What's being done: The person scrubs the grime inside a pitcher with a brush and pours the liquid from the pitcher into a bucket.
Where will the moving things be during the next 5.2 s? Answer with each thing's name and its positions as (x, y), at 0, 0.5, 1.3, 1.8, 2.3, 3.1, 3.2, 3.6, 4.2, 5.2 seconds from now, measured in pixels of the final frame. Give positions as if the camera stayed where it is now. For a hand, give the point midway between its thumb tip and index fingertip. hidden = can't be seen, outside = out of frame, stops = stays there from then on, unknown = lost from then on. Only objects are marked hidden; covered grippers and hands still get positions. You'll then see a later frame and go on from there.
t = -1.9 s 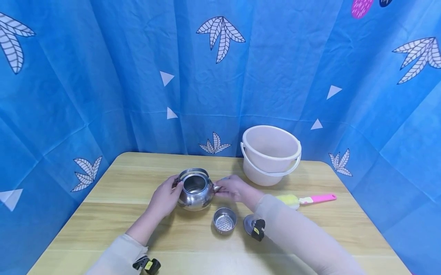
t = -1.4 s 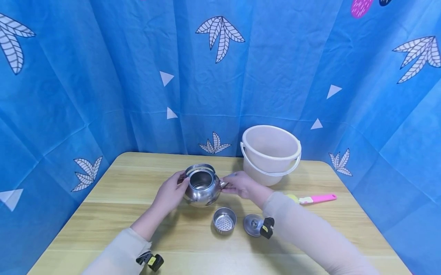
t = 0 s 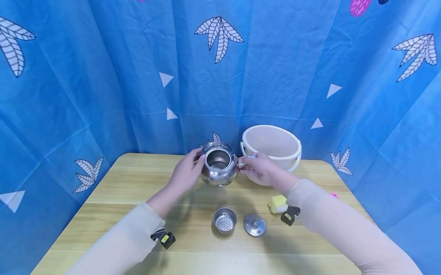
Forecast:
stainless steel pitcher: (219, 165) (226, 154) (246, 135) (253, 129) (258, 127) (265, 126) (265, 126) (266, 128) (268, 130) (268, 132)
left hand: (201, 152) (209, 141) (229, 121) (236, 116) (242, 114) (248, 115) (248, 115) (249, 120) (253, 124) (253, 129)
right hand: (236, 161) (245, 151) (264, 132) (270, 127) (275, 123) (282, 124) (282, 124) (282, 126) (284, 129) (285, 131)

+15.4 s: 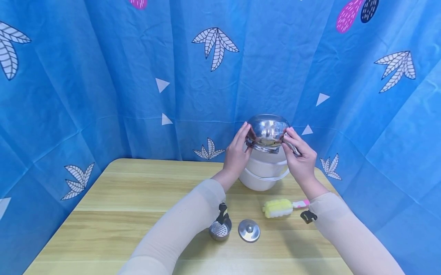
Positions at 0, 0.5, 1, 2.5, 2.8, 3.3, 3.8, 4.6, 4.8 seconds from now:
stainless steel pitcher: (267, 132) (267, 133) (267, 135) (265, 137) (264, 137) (264, 138) (262, 140) (255, 145) (254, 146)
left hand: (248, 136) (248, 137) (248, 138) (250, 137) (250, 136) (250, 136) (248, 137) (243, 142) (240, 143)
right hand: (282, 141) (282, 141) (281, 143) (281, 141) (281, 140) (281, 140) (280, 140) (275, 144) (272, 145)

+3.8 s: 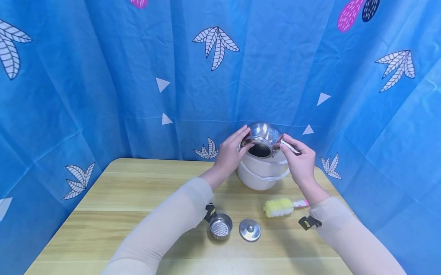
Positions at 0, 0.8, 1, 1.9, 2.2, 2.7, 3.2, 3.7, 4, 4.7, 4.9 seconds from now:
stainless steel pitcher: (263, 140) (256, 145) (255, 146) (243, 155) (239, 158) (229, 166) (220, 173) (211, 181) (206, 185) (195, 190) (193, 192)
left hand: (249, 137) (244, 142) (241, 143) (230, 152) (226, 155) (217, 161) (208, 167) (199, 174) (194, 177) (184, 181) (180, 182)
right hand: (281, 140) (276, 143) (273, 145) (261, 154) (257, 158) (246, 164) (237, 171) (226, 178) (222, 181) (212, 186) (209, 188)

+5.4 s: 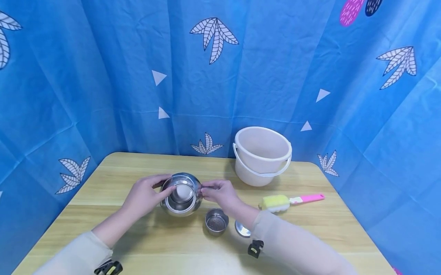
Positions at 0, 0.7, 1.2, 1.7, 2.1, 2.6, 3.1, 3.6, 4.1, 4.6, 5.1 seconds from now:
stainless steel pitcher: (182, 194) (175, 197) (173, 199) stops
left hand: (170, 182) (164, 185) (162, 186) (162, 186) (162, 187) (160, 186) (159, 186) (157, 186) (158, 188) stops
right hand: (198, 189) (192, 191) stops

